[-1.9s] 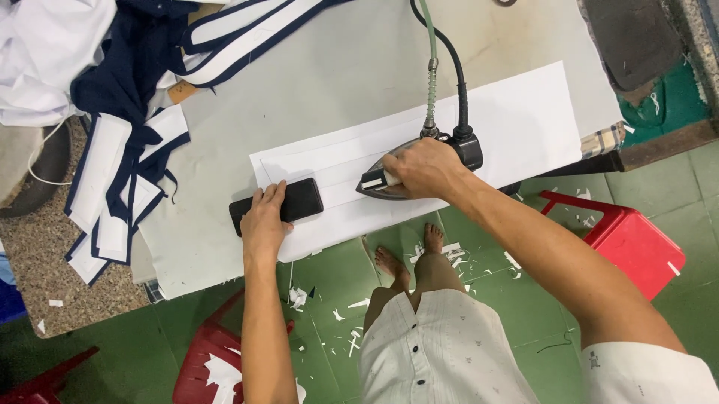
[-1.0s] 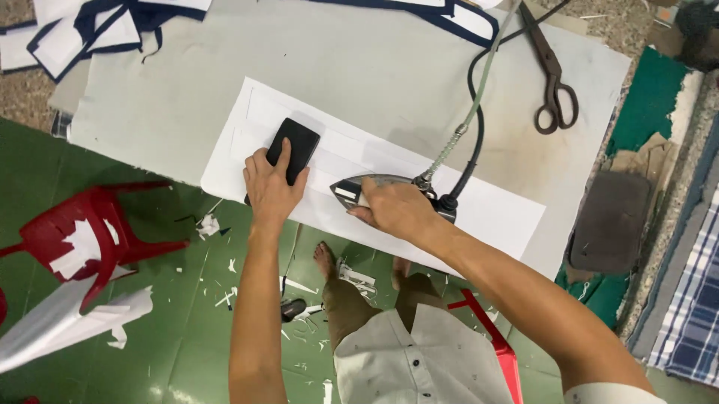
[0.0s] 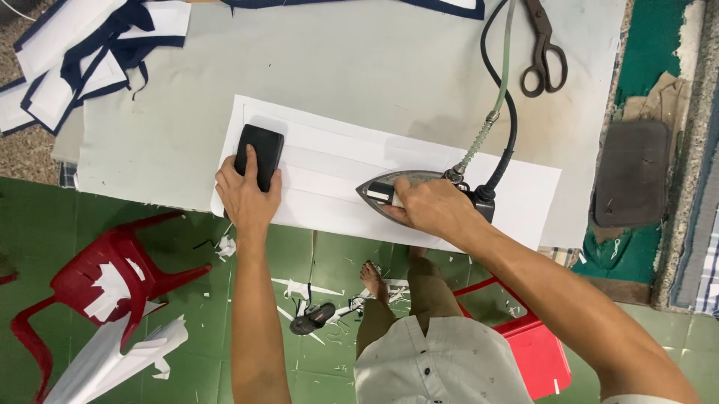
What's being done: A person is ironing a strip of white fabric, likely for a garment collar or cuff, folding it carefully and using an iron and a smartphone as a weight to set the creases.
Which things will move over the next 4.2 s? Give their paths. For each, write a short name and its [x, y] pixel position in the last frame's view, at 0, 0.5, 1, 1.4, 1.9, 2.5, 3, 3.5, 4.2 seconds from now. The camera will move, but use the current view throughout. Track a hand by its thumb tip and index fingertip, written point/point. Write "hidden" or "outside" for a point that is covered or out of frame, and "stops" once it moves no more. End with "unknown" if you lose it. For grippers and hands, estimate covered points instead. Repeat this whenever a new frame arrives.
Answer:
steam iron: [422, 199] [428, 197] [458, 190] [448, 137] [332, 172] [318, 176] [318, 174] [260, 165] [259, 165]
black smartphone: [254, 171] [257, 170] [335, 186] [454, 213] [444, 225] [415, 222] [430, 214] [394, 208] [385, 201]
left hand: [277, 170]/[252, 147] [281, 170]/[254, 149] [357, 203]/[357, 170] [469, 239]/[488, 214] [458, 237]/[444, 235] [445, 220]/[440, 218] [427, 230]/[452, 203] [400, 212]/[400, 217] [403, 213]/[400, 189]
right hand: [388, 211]/[406, 195] [392, 212]/[410, 198] [438, 198]/[456, 170] [418, 156]/[425, 118] [296, 190]/[306, 161] [347, 191]/[320, 173] [288, 186]/[291, 156] [227, 178]/[233, 154] [225, 180]/[240, 159]

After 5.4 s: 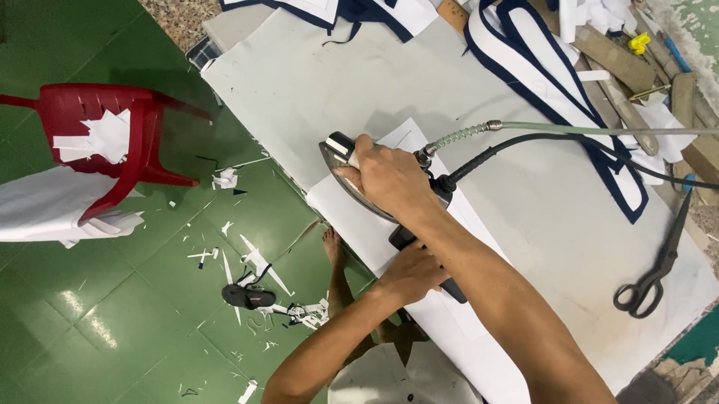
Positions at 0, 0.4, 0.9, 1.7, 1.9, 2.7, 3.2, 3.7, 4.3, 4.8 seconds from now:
steam iron: [384, 180] [381, 177] [378, 171] [369, 151] [364, 138] [487, 316] outside [640, 353] [621, 276] [635, 275]
black smartphone: [429, 264] [431, 269] [431, 268] [428, 268] [417, 261] [379, 183] [471, 312] [502, 174] [497, 146] [497, 146]
left hand: [441, 286]/[452, 272] [444, 293]/[452, 275] [449, 292]/[457, 274] [434, 288]/[443, 280] [434, 283]/[437, 282] [386, 209]/[408, 180] [464, 331]/[501, 325] [513, 200]/[529, 171] [582, 104]/[597, 88] [588, 72]/[623, 58]
right hand: [344, 172]/[366, 158] [342, 169]/[365, 158] [340, 166]/[361, 154] [324, 151]/[346, 139] [317, 138]/[341, 127] [445, 309]/[472, 290] outside [639, 323]/[644, 325] [598, 316]/[646, 282] [673, 197]/[717, 183]

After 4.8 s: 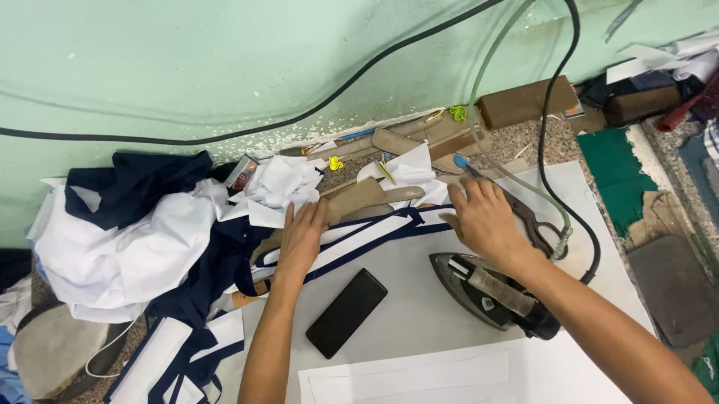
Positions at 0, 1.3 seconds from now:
tan cardboard template strip: [326, 213] [320, 259]
left hand: [325, 225]/[326, 202] [351, 389]/[362, 391]
right hand: [447, 216]/[450, 186] [351, 288]/[343, 266]

